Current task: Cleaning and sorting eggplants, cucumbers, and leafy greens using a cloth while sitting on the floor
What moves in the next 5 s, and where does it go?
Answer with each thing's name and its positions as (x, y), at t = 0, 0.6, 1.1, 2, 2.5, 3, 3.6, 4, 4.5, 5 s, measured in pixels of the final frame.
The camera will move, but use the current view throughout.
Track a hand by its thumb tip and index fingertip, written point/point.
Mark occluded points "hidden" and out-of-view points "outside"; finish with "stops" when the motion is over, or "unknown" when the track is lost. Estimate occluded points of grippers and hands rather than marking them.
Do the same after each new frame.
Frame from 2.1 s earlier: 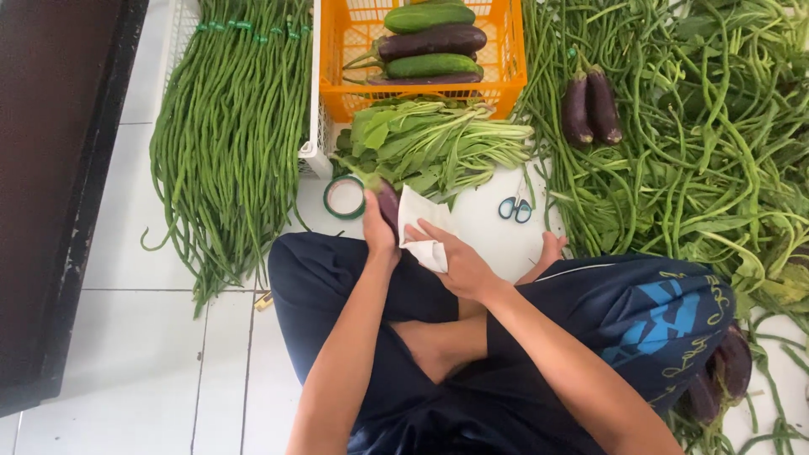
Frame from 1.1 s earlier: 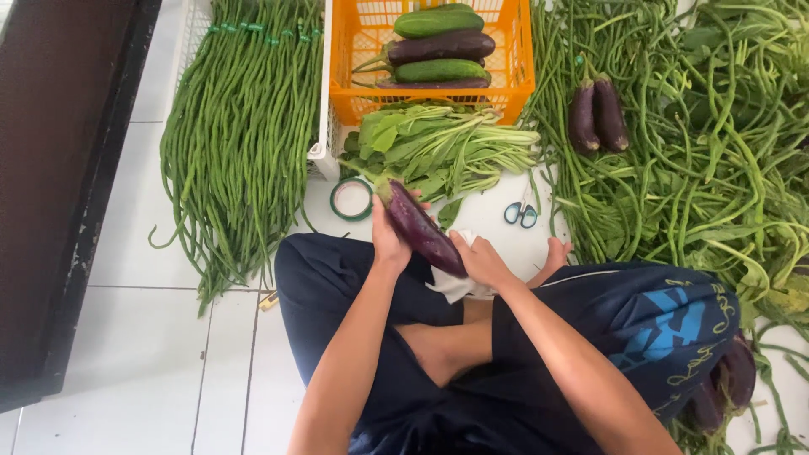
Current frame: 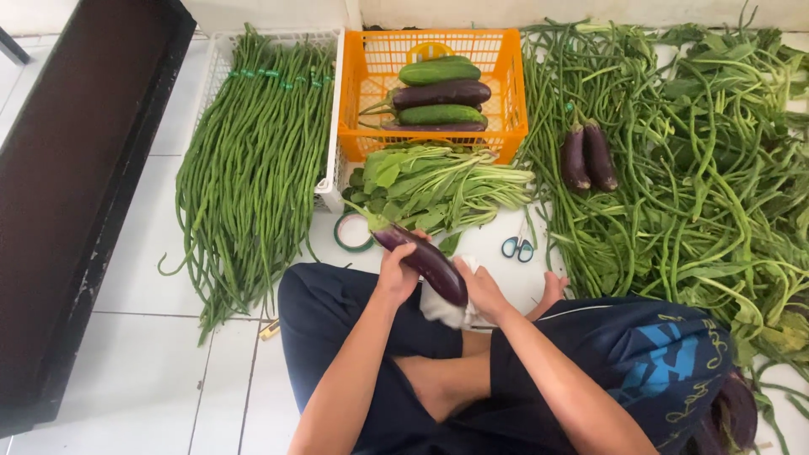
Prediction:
long purple eggplant with green stem: (423, 262) (433, 258) (447, 277) (451, 273) (411, 249) (416, 246) (424, 262) (419, 260) (423, 262) (429, 286)
white wiping cloth: (447, 301) (456, 292) (469, 256) (476, 251) (450, 272) (443, 260) (455, 262) (443, 259) (463, 263) (441, 258)
left hand: (417, 244)/(420, 234) (421, 239)/(419, 225) (460, 269)/(451, 248) (445, 254)/(437, 231) (393, 225)/(386, 217) (411, 235)/(413, 227) (411, 233)/(400, 226) (409, 227)/(418, 221) (405, 225)/(415, 226) (421, 236)/(429, 241)
right hand: (447, 259)/(463, 275) (463, 255)/(473, 274) (462, 252)/(450, 273) (470, 243)/(464, 264) (439, 263)/(444, 280) (448, 261)/(446, 268) (446, 251)/(440, 254) (431, 258)/(429, 275) (475, 249)/(478, 253) (420, 273)/(431, 256)

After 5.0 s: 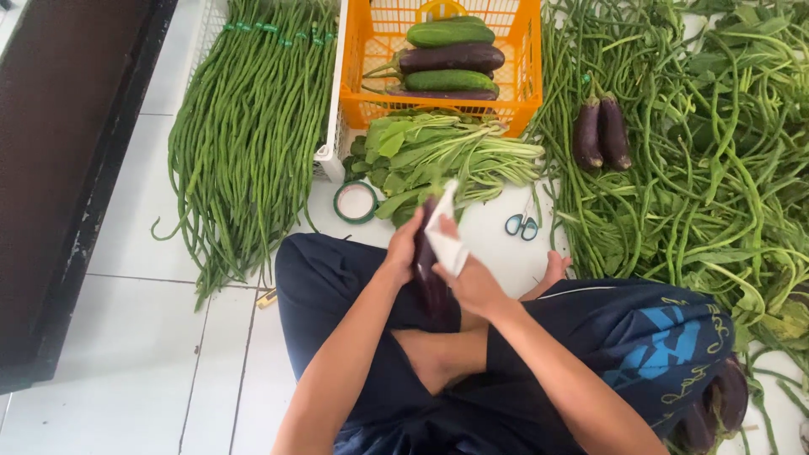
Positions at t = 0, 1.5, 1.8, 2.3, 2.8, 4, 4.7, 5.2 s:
long purple eggplant with green stem: (430, 263) (441, 247) (430, 237) (450, 252) (458, 260) (455, 272) (407, 237) (428, 204)
white wiping cloth: (445, 235) (472, 238) (482, 264) (478, 234) (487, 253) (519, 210) (443, 252) (471, 228)
left hand: (424, 211)/(432, 217) (436, 240)/(425, 216) (420, 231)/(407, 211) (448, 246)/(432, 218) (454, 250)/(442, 220) (473, 264)/(453, 223) (413, 219)/(377, 197) (446, 212)/(415, 167)
right hand: (423, 251)/(435, 233) (466, 240)/(481, 274) (473, 243)/(491, 267) (474, 237)/(479, 260) (482, 231)/(491, 239) (513, 211)/(528, 220) (435, 250)/(435, 272) (485, 221)/(490, 233)

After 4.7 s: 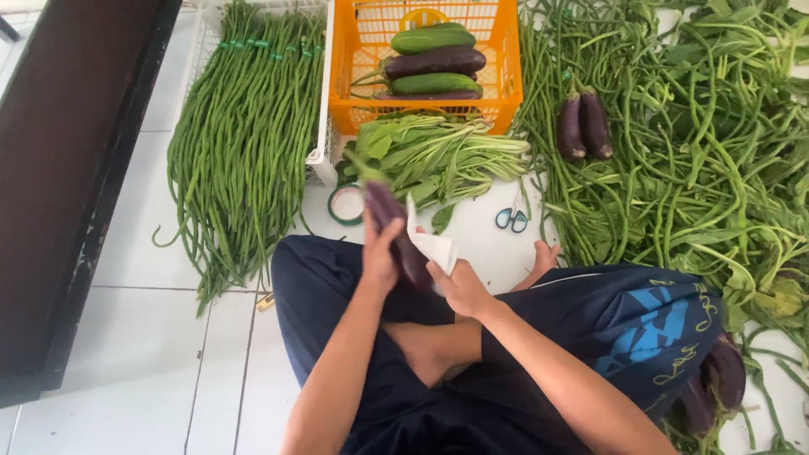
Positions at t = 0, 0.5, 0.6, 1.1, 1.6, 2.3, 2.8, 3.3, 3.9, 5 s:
long purple eggplant with green stem: (398, 235) (415, 201) (430, 202) (443, 186) (454, 170) (505, 23) (495, 43) (491, 42) (497, 40) (506, 23)
white wiping cloth: (431, 245) (461, 224) (483, 216) (486, 206) (496, 193) (436, 221) (435, 226) (431, 219) (430, 219) (441, 215)
left hand: (402, 217)/(368, 198) (432, 207)/(402, 166) (440, 206)/(407, 166) (438, 172)/(410, 158) (452, 175)/(434, 147) (496, 34)/(519, 11) (491, 61)/(508, 33) (494, 55)/(485, 22) (500, 53)/(492, 29) (501, 42)/outside
right hand: (422, 243)/(425, 266) (473, 215)/(481, 229) (489, 206)/(496, 222) (479, 200)/(483, 211) (482, 203)/(476, 215) (438, 231)/(434, 233) (432, 232)/(429, 235) (433, 225)/(437, 243) (434, 224)/(430, 237) (451, 214)/(449, 227)

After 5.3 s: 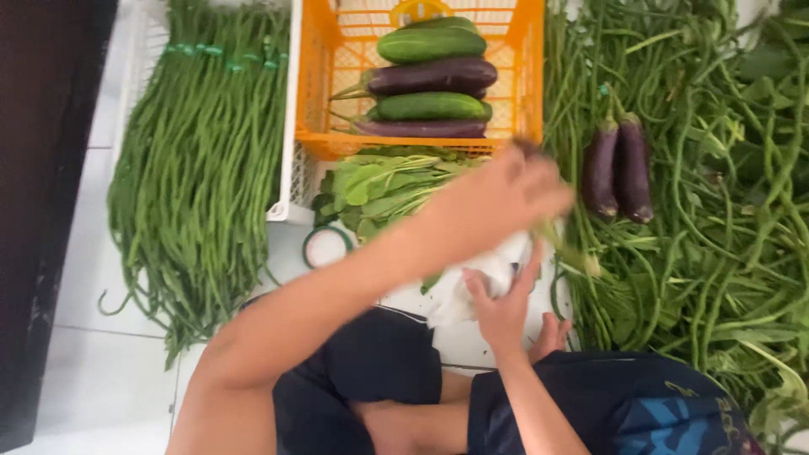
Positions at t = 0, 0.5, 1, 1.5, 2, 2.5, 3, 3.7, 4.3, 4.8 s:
long purple eggplant with green stem: (533, 177) (516, 249) (507, 244) (503, 244) (501, 244) (500, 243) (497, 242) (490, 246) (510, 215) (498, 223)
white wiping cloth: (474, 281) (469, 302) (464, 298) (461, 298) (459, 297) (458, 297) (455, 296) (453, 302) (464, 297) (471, 297)
left hand: (493, 212)/(561, 192) (479, 149)/(501, 136) (411, 89)/(415, 57) (400, 89)/(402, 58) (402, 111)/(404, 99) (397, 104)/(408, 87) (445, 119)/(462, 119) (508, 225)/(479, 188) (515, 196)/(498, 177) (499, 130)/(479, 125)
right hand: (472, 274)/(532, 246) (502, 264)/(516, 263) (493, 261)/(520, 237) (488, 262)/(517, 236) (485, 263)/(514, 238) (485, 262)/(515, 237) (475, 261)/(509, 236) (462, 274)/(515, 246) (485, 274)/(529, 244) (496, 275)/(520, 245)

